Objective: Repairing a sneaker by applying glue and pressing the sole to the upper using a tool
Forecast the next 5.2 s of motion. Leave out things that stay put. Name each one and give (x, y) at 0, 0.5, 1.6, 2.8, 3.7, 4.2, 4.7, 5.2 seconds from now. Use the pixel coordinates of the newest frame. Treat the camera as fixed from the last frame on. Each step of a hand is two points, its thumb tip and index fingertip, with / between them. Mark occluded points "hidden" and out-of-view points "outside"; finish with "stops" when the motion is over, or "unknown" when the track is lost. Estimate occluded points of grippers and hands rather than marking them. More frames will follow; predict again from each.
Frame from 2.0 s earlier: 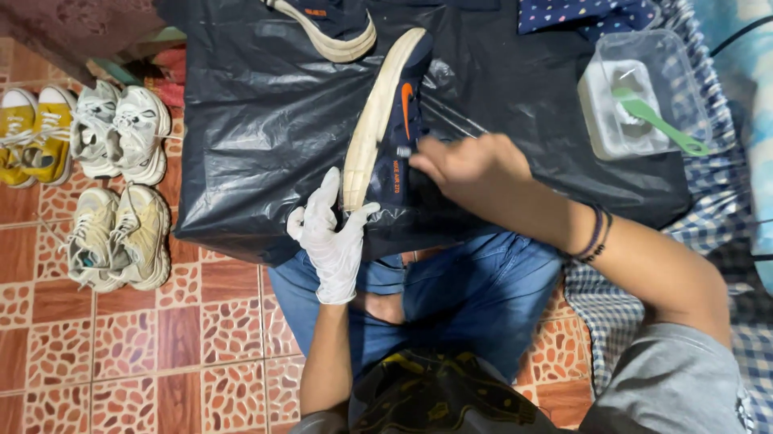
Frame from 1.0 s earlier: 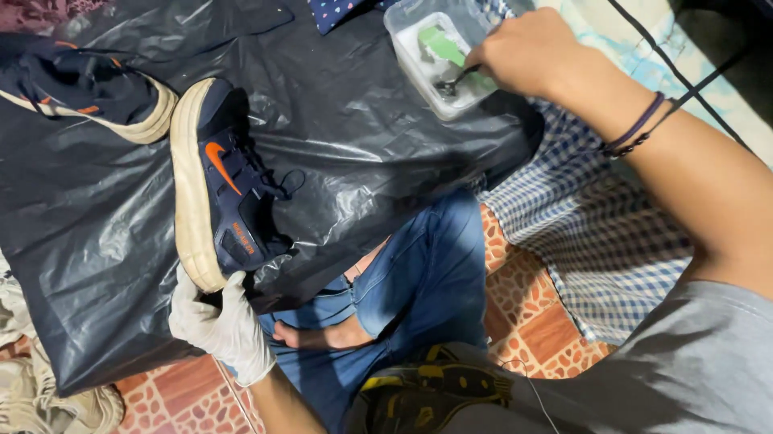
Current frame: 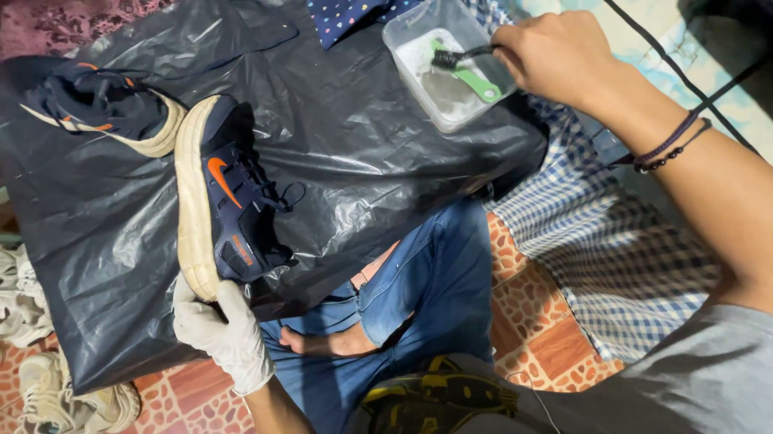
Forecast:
navy sneaker with orange swoosh and cream sole: (221, 197) (212, 201) (195, 217) (195, 220) (196, 217) (199, 215) (207, 214) (210, 209)
black toothbrush: (473, 52) (476, 58) (236, 192) (232, 175) (232, 181) (226, 115) (229, 142) (245, 167)
left hand: (225, 288)/(200, 271) (225, 254)/(167, 251) (233, 265)/(152, 248) (239, 266)/(160, 248) (242, 266)/(163, 245) (241, 263)/(161, 245) (248, 263)/(183, 239) (249, 262)/(186, 235)
right hand: (500, 53)/(511, 49) (506, 63)/(518, 54) (228, 194)/(279, 164) (235, 179)/(300, 159) (237, 188)/(283, 168) (232, 122)/(278, 118) (230, 144)/(282, 130) (243, 178)/(297, 165)

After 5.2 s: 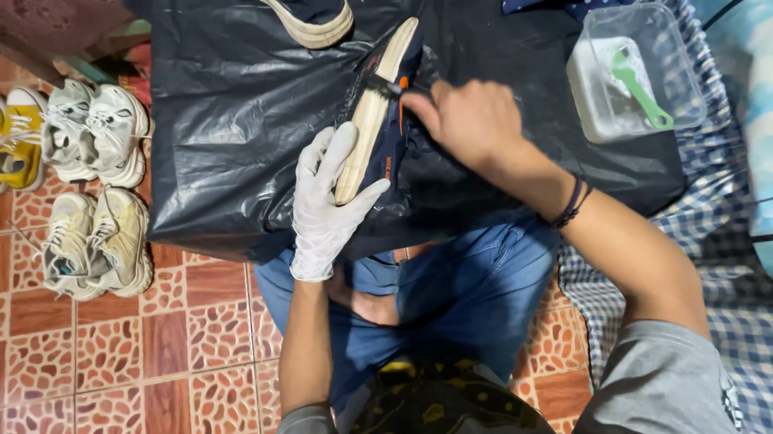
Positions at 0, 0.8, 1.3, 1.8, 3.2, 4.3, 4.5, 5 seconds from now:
black toothbrush: (403, 92) (442, 41) (412, 60) (394, 95) (376, 149) (373, 159) (402, 93) (395, 104)
left hand: (382, 183)/(346, 130) (384, 188)/(349, 136) (381, 182)/(344, 132) (385, 188)/(294, 123) (382, 194)/(304, 125) (380, 192)/(297, 122) (386, 199)/(305, 125) (387, 198)/(298, 124)
right hand: (402, 100)/(447, 111) (451, 48)/(483, 70) (422, 68)/(447, 106) (399, 104)/(450, 109) (380, 164)/(437, 169) (375, 175)/(416, 178) (411, 106)/(461, 110) (399, 107)/(449, 110)

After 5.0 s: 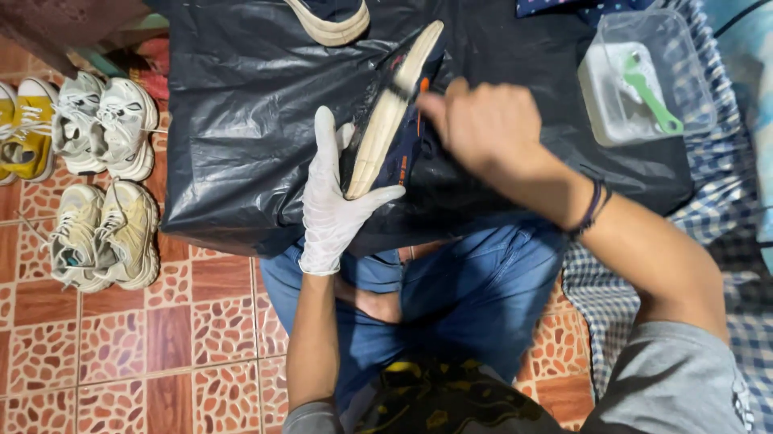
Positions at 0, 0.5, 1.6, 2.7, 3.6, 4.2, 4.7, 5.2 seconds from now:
navy sneaker with orange swoosh and cream sole: (393, 115) (394, 113) (396, 117) (396, 114) (390, 83) (376, 91) (366, 89) (378, 88)
black toothbrush: (413, 99) (395, 140) (411, 119) (406, 123) (436, 49) (379, 80) (364, 83) (384, 64)
left hand: (403, 191)/(320, 115) (401, 194)/(318, 114) (405, 197)/(321, 116) (401, 195)/(309, 113) (364, 130)/(352, 53) (357, 133)/(337, 50) (360, 127)/(343, 55) (362, 127)/(345, 56)
right hand: (417, 102)/(466, 107) (404, 148)/(451, 144) (415, 124)/(471, 130) (414, 130)/(461, 132) (433, 52)/(464, 69) (373, 53)/(407, 73) (374, 45)/(397, 61) (398, 26)/(419, 42)

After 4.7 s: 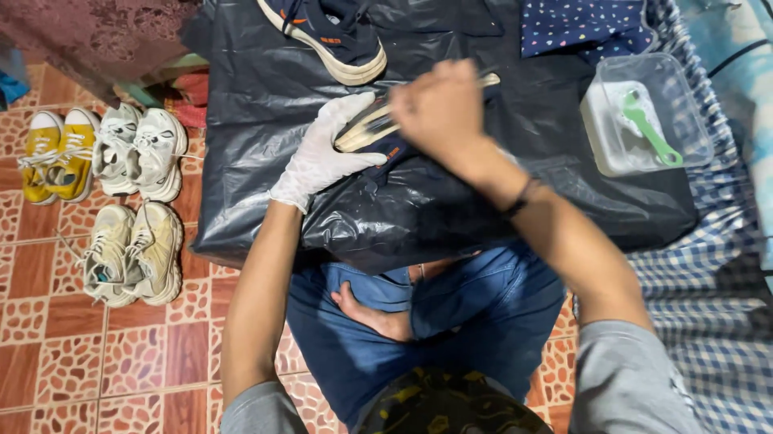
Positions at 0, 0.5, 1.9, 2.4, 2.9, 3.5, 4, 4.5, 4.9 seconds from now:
navy sneaker with orange swoosh and cream sole: (389, 128) (399, 127) (409, 125) (417, 117) (413, 116) (418, 108) (416, 101) stops
black toothbrush: (386, 122) (404, 105) (435, 88) (463, 71) (479, 69) (496, 65) (447, 70) stops
left hand: (382, 162)/(369, 99) (384, 161)/(371, 100) (389, 161)/(375, 96) (390, 158)/(376, 96) (388, 157)/(373, 95) (387, 152)/(372, 94) (386, 148)/(368, 100) (387, 145)/(378, 94) (391, 146)/(382, 87)
right hand: (397, 90)/(416, 103) (418, 74)/(436, 86) (452, 55)/(474, 68) (481, 46)/(495, 66) (501, 44)/(507, 68) (509, 51)/(518, 74) (460, 88)/(458, 79) (446, 73)/(462, 76) (451, 77)/(463, 84)

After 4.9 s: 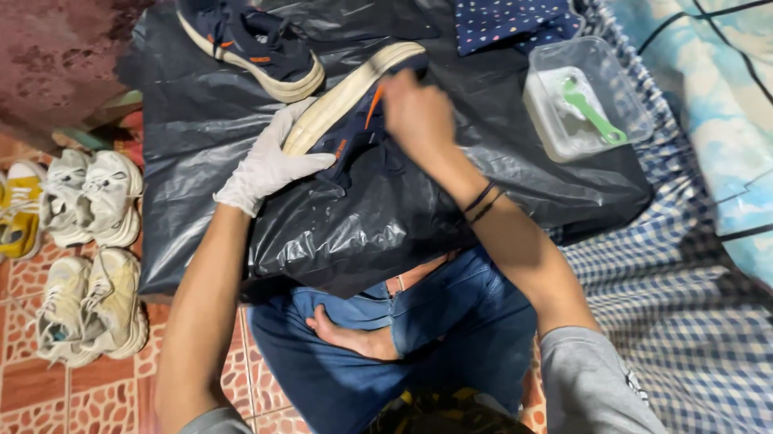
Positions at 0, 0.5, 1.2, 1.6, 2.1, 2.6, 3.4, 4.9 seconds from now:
navy sneaker with orange swoosh and cream sole: (350, 107) (351, 108) (348, 110) (348, 113) (351, 110) (342, 104) (335, 88) (331, 87)
black toothbrush: (383, 75) (382, 74) (379, 83) (371, 91) (358, 101) (402, 51) (413, 57) (415, 55)
left hand: (330, 161)/(315, 103) (331, 162)/(307, 99) (329, 164)/(304, 97) (335, 170)/(310, 100) (338, 170)/(315, 98) (323, 144)/(298, 92) (305, 121)/(276, 80) (304, 119)/(276, 79)
right hand: (387, 85)/(402, 90) (386, 79)/(401, 91) (381, 87)/(393, 109) (375, 95)/(384, 110) (357, 106)/(380, 113) (412, 73)/(407, 43) (427, 95)/(426, 65) (424, 70)/(427, 93)

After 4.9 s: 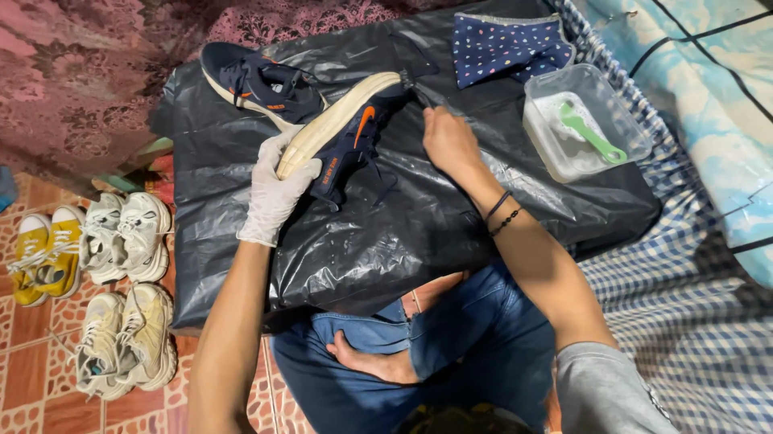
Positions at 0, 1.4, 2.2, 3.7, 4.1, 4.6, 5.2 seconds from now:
black toothbrush: (419, 94) (380, 112) (346, 153) (360, 134) (364, 128) (375, 120) (378, 116)
left hand: (321, 160)/(294, 127) (333, 170)/(304, 128) (327, 164)/(298, 127) (333, 164)/(296, 122) (321, 164)/(278, 119) (334, 166)/(287, 118) (337, 168)/(289, 118)
right hand: (428, 108)/(433, 127) (392, 129)/(409, 136) (367, 164)/(384, 166) (378, 150)/(398, 156) (378, 143)/(400, 152) (387, 136)/(409, 145) (389, 130)/(410, 139)

